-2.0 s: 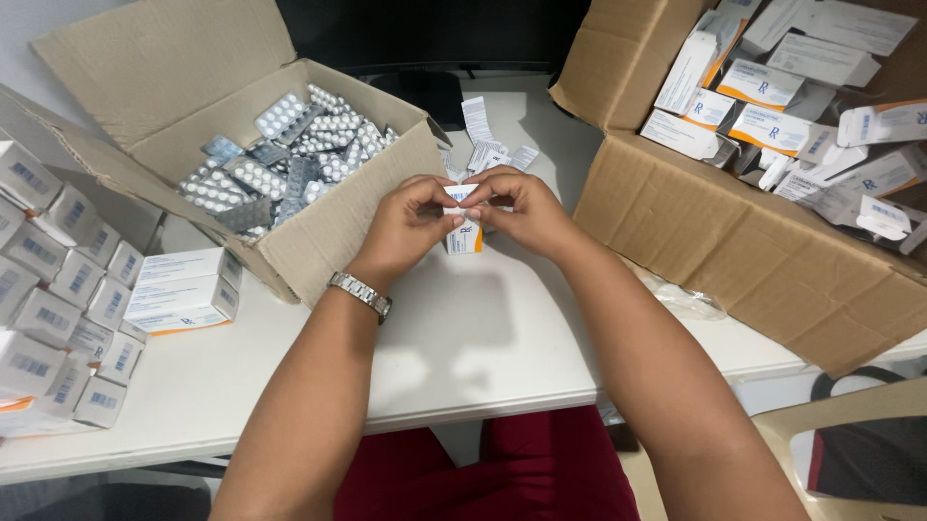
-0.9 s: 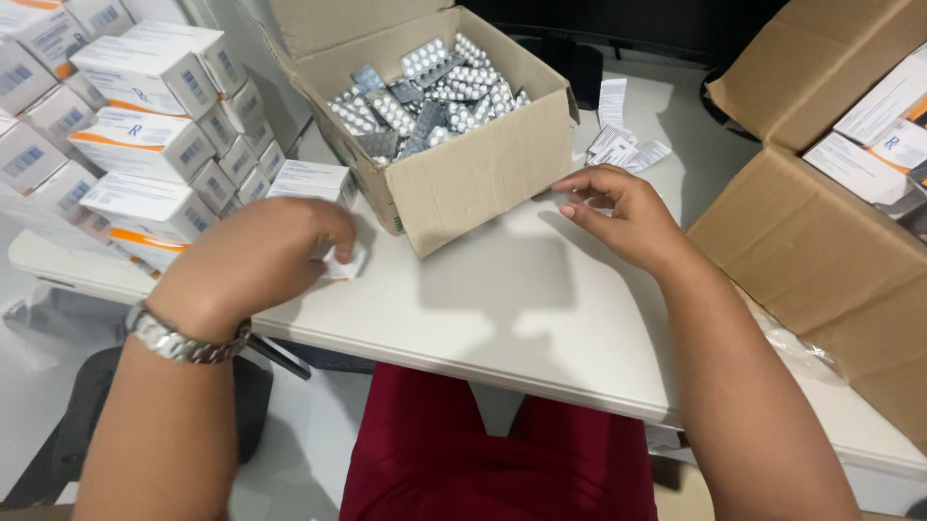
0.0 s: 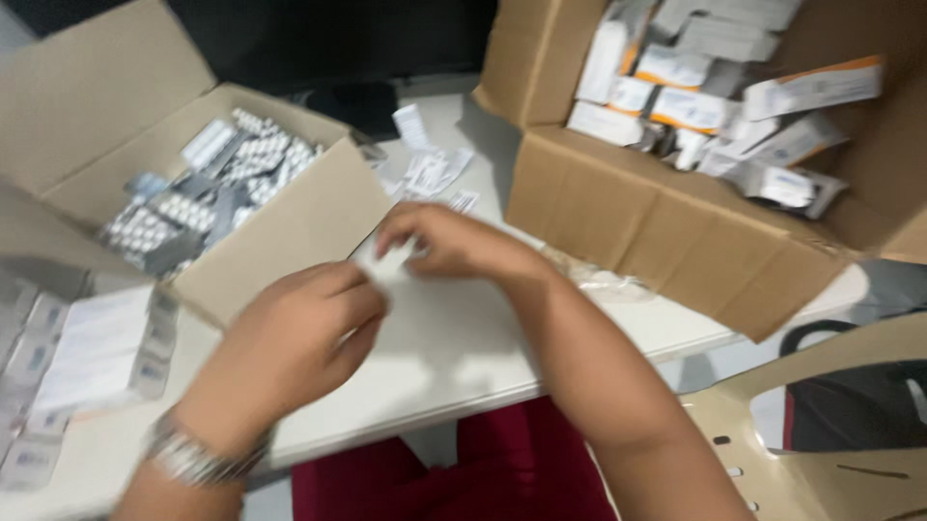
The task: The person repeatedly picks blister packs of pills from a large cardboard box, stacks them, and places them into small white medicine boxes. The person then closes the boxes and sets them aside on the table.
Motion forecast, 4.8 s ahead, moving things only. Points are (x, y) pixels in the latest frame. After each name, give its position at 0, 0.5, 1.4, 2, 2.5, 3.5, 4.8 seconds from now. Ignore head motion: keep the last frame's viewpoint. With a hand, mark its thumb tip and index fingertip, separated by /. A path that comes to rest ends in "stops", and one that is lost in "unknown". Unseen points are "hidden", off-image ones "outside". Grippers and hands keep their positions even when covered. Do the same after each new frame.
white and orange medicine box with open flaps: hidden (667, 107) (409, 218) (371, 238) (382, 242) (390, 208) (329, 232)
folded paper leaflet: (388, 258) (446, 208) hidden hidden hidden hidden hidden
left hand: (367, 326)/(370, 319) (445, 225)/(448, 220) (419, 259)/(403, 191) (397, 249)/(347, 203) (388, 245)/(347, 222) (370, 213)/(372, 183) (431, 271)/(409, 265)
right hand: (413, 267)/(387, 258) (656, 126)/(689, 88) (413, 177)/(421, 165) (395, 227)/(388, 191) (403, 205)/(385, 197) (392, 251)/(388, 137) (291, 182)/(232, 161)

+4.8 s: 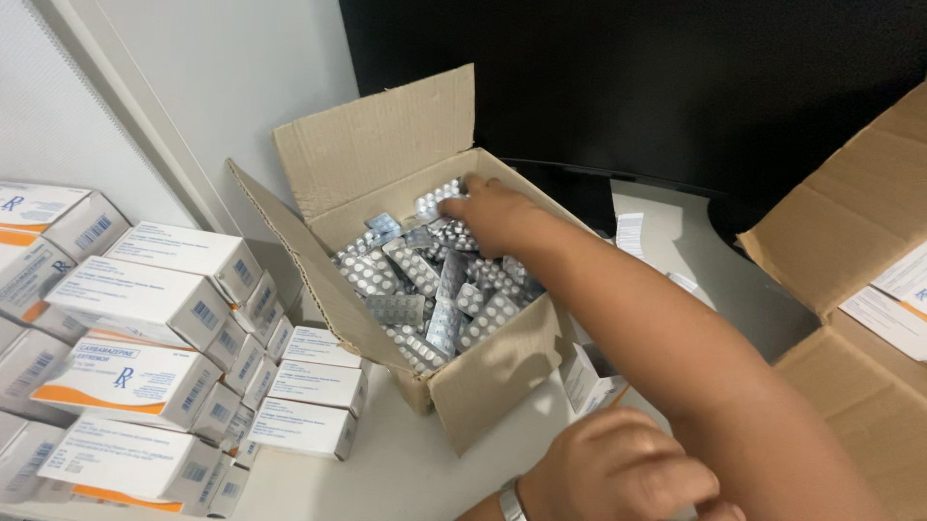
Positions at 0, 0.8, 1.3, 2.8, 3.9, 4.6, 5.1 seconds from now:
white and orange medicine box with open flaps: (591, 381) (618, 378) (631, 366) stops
handful of pill blister packs: (442, 201) (669, 190) (719, 458) outside stops
stack of silver blister packs: hidden hidden hidden (674, 393) (638, 322) (643, 335) (630, 320)
left hand: (727, 501)/(711, 489) (615, 357)/(611, 357) (677, 408)/(676, 403) (676, 423)/(686, 359) (629, 351)/(634, 293) (634, 352)/(645, 306) (624, 341)/(624, 287)
right hand: (491, 249)/(444, 211) (615, 192)/(616, 144) (666, 404)/(663, 369) (689, 406)/(673, 364) (713, 340)/(710, 327) (678, 345)/(667, 335) (633, 398)/(627, 379)

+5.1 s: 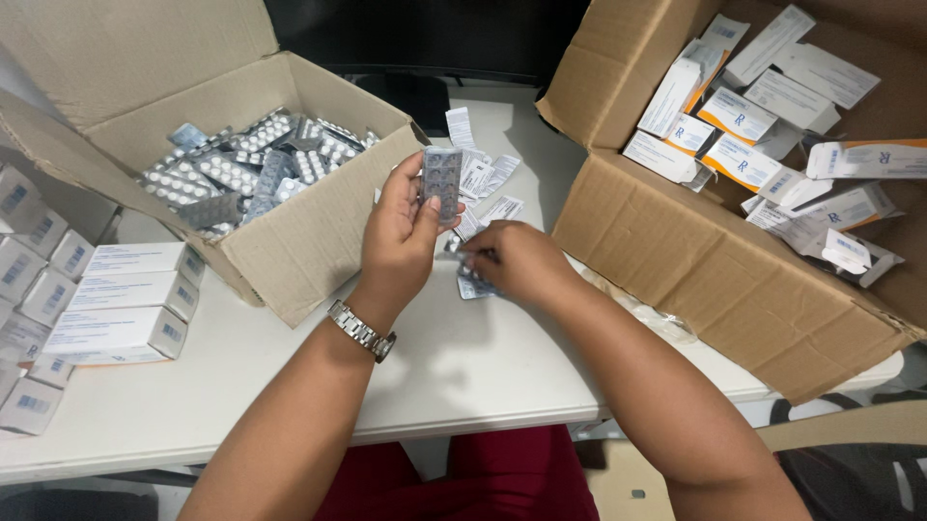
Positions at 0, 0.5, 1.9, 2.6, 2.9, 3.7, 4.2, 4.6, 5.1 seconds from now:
stack of silver blister packs: (440, 184) (434, 181) (472, 206) (451, 194) (460, 200) (477, 209) (449, 191) (450, 190) (462, 198)
silver-blue blister pack: hidden hidden hidden (495, 256) (506, 228) (491, 203) hidden hidden hidden
silver-blue blister pack: hidden hidden hidden hidden hidden hidden hidden (504, 258) (522, 216)
left hand: (437, 203)/(430, 156) (432, 200)/(426, 152) (470, 230)/(473, 177) (450, 209)/(452, 158) (458, 221)/(459, 171) (474, 226)/(469, 179) (451, 216)/(442, 157) (451, 215)/(441, 157) (462, 223)/(460, 164)
right hand: (474, 267)/(469, 254) (472, 258)/(465, 232) (494, 212)/(507, 191) (497, 287)/(475, 243) (503, 229)/(492, 201) (489, 213)/(504, 182) (520, 255)/(496, 234) (518, 283)/(499, 249) (539, 206)/(509, 189)

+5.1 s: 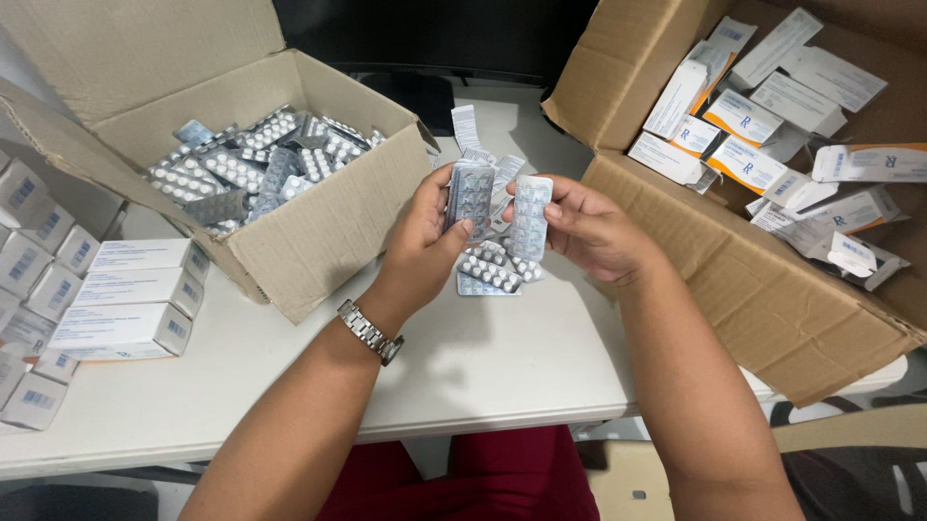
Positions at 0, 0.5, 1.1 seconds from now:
right hand: (546, 207)/(516, 190) (490, 220)/(493, 208) (517, 221)/(491, 209)

